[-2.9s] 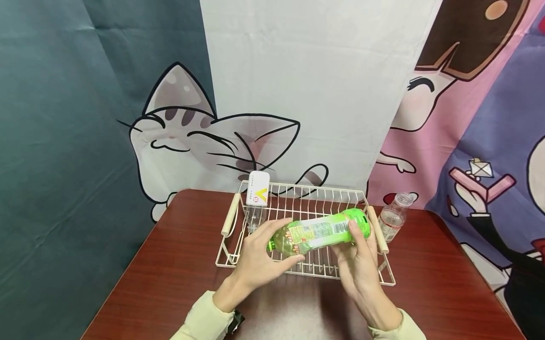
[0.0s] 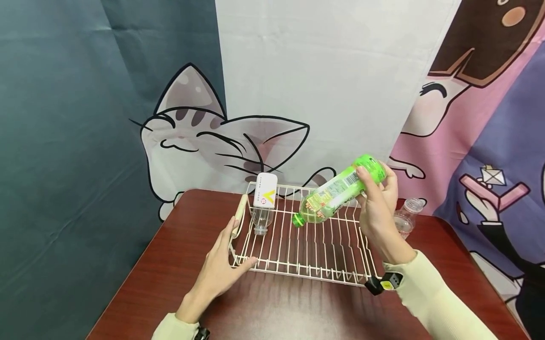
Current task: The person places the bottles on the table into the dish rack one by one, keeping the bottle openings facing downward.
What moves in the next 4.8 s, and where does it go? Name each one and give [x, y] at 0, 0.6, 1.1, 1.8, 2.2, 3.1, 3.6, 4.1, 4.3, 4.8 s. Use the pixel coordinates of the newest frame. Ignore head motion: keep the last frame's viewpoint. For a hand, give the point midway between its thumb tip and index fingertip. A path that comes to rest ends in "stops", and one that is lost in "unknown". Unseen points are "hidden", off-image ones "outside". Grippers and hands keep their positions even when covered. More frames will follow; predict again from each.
green plastic bottle: [339, 191] [334, 182] [327, 178] [313, 173] [305, 173] [298, 185] [294, 196] [291, 201] stops
right hand: [369, 164] [358, 147] [346, 140] [324, 135] [314, 136] [303, 152] [297, 163] [293, 170] [291, 171] [289, 175]

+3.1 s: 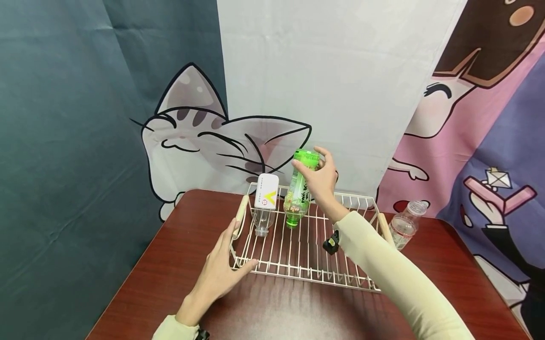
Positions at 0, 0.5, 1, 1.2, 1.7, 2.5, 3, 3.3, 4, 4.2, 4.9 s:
green plastic bottle: [300, 187] [295, 198] [292, 202] stops
right hand: [304, 153] [299, 164] [294, 171] [292, 172] [291, 176] [291, 177] [291, 177] [293, 176] [301, 170] [303, 169] [318, 174]

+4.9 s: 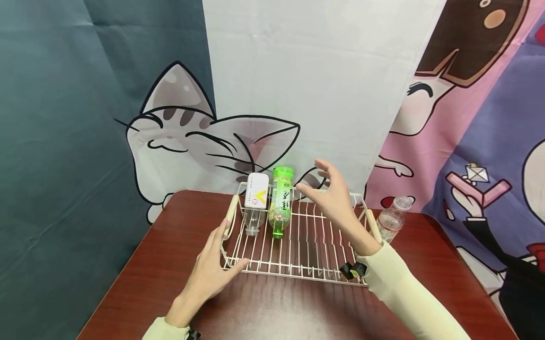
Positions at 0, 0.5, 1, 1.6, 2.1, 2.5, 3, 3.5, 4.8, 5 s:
clear bottle with red and white label: [391, 222] [391, 222] [391, 222] [391, 222] [391, 222] [391, 222] [391, 222] [392, 221] [402, 220] [408, 219]
right hand: [306, 172] [327, 176] [372, 182] [399, 188] [409, 190] [413, 194] [403, 204] [390, 216] [400, 226] [406, 224]

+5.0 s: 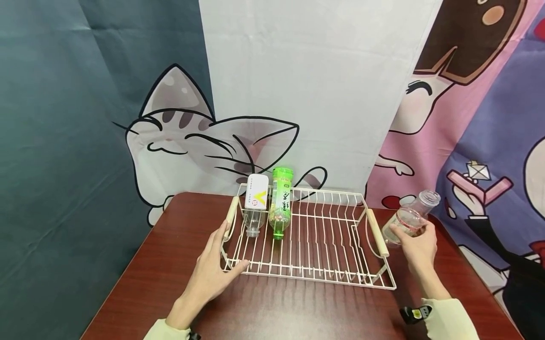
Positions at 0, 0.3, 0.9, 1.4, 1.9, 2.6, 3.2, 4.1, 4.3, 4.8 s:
clear bottle with red and white label: [409, 218] [416, 213] [424, 216] [419, 221] [411, 228] [396, 228] [366, 227] [342, 232] [338, 233] [335, 236]
left hand: [236, 241] [236, 241] [236, 242] [237, 241] [236, 241] [237, 242] [238, 239] [302, 235] [314, 236] [326, 240]
right hand: [407, 223] [411, 218] [415, 220] [417, 224] [415, 228] [399, 229] [367, 225] [343, 230] [342, 230] [337, 235]

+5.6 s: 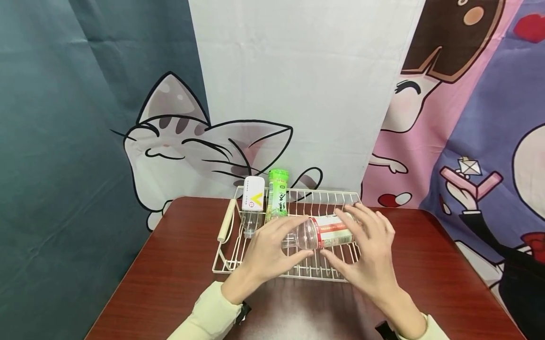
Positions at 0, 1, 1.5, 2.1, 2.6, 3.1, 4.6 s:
clear bottle with red and white label: [322, 231] [323, 230] [326, 227] [328, 226] [331, 224] [332, 219] [315, 192]
left hand: [311, 236] [308, 237] [302, 234] [241, 237] [238, 242] stops
right hand: [331, 230] [361, 215] [364, 212] [367, 211] [369, 209] [369, 202] [331, 159]

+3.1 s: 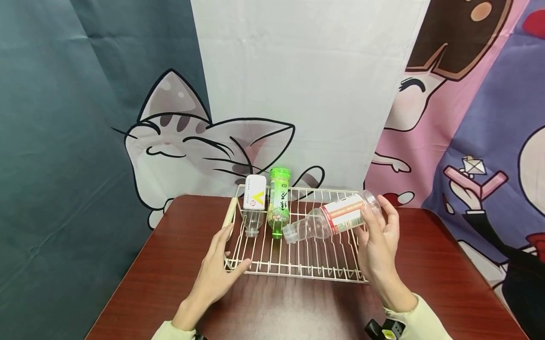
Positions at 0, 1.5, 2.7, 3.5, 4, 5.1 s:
clear bottle with red and white label: [334, 218] [317, 191] [310, 192] [307, 201] [306, 205] [303, 204]
right hand: [372, 201] [334, 158] [316, 159] [308, 171] [304, 177] [299, 183]

